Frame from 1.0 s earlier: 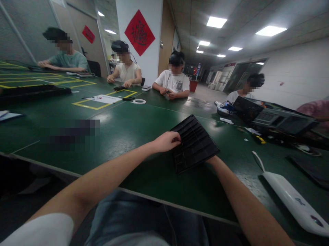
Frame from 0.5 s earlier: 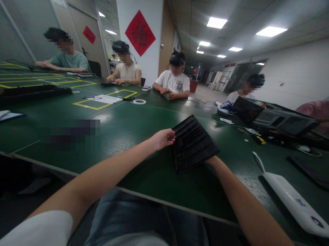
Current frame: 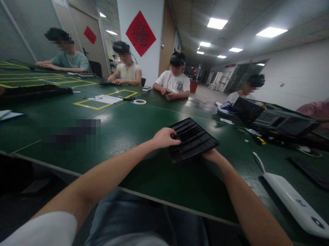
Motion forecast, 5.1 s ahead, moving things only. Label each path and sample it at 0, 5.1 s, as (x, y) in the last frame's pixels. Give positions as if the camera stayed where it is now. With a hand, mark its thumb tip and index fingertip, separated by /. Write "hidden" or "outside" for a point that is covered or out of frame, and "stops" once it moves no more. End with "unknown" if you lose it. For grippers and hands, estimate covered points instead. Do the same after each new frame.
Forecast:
black plastic compartment tray: (192, 140) (177, 131)
left hand: (180, 142)/(175, 139) (170, 133)/(164, 131)
right hand: (195, 147)/(192, 139) (201, 145)/(199, 138)

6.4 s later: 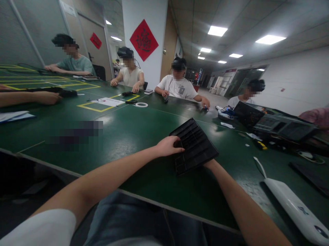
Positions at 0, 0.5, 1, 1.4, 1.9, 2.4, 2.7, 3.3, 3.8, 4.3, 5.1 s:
black plastic compartment tray: (193, 146) (192, 146) (193, 146) (192, 145) (192, 146) (193, 146) (192, 146) (183, 133) (149, 128) (191, 140) (192, 144)
small black mouse-like device: hidden hidden hidden hidden hidden hidden hidden (199, 145) (211, 146) hidden hidden
left hand: (184, 151)/(181, 142) (173, 134)/(171, 136) (175, 145)/(178, 144) (177, 147)/(181, 147) (180, 143)/(177, 145) (176, 142)/(178, 141) (175, 133)/(174, 136) (174, 137)/(169, 137) (153, 130)/(146, 129) (182, 143)/(178, 141) (184, 148)/(181, 141)
right hand: (189, 150)/(185, 141) (188, 146)/(184, 139) (188, 146)/(185, 139) (190, 148)/(187, 139) (191, 145)/(187, 138) (189, 145)/(185, 137) (189, 145)/(184, 137) (199, 150)/(197, 141) (211, 149)/(213, 143) (188, 151)/(187, 143) (189, 148)/(187, 140)

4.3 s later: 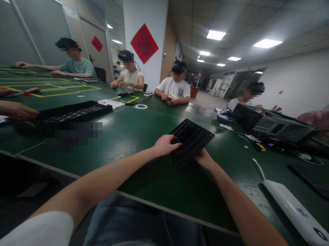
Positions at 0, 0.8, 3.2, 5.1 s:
left hand: (181, 145)/(177, 142) (182, 150)/(179, 143) (179, 147)/(182, 147) (179, 143)/(176, 140)

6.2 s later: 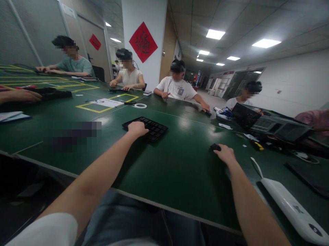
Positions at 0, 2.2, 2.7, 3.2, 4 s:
black plastic compartment tray: (145, 129) hidden (190, 146) stops
left hand: (149, 130)/(142, 129) (176, 142)/(178, 141) (176, 143)/(178, 143) (177, 143)/(176, 145) (177, 145)/(177, 147)

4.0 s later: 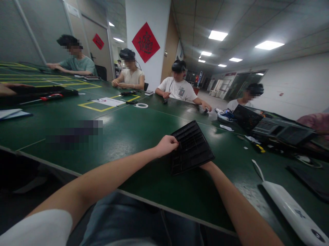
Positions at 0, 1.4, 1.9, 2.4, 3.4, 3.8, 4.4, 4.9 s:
black plastic compartment tray: (191, 148) (191, 147) (186, 138) (146, 128) (191, 146) stops
small black mouse-like device: hidden hidden (198, 149) (214, 149) hidden hidden hidden hidden
left hand: (177, 145)/(178, 147) (181, 146)/(178, 143) (176, 140)/(172, 138) (149, 130)/(143, 130) (182, 150)/(180, 144) (167, 134)/(168, 134) (174, 143)/(178, 143) (177, 149)/(181, 148)
right hand: (189, 150)/(184, 142) (187, 149)/(182, 141) (195, 153)/(193, 144) (213, 152)/(215, 147) (188, 149)/(184, 139) (188, 149)/(183, 139) unknown

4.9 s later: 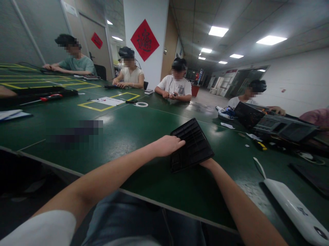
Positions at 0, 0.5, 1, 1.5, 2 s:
black plastic compartment tray: (191, 145) (191, 146) (191, 146) (191, 146) (178, 133)
left hand: (178, 147)/(182, 146) (179, 143)/(178, 145) (176, 147)/(179, 146) (179, 141)/(178, 140) (171, 136)/(166, 136)
right hand: (189, 148)/(186, 139) (190, 147)/(185, 137) (189, 147)/(185, 138) (190, 148)/(183, 138) (203, 149)/(201, 142)

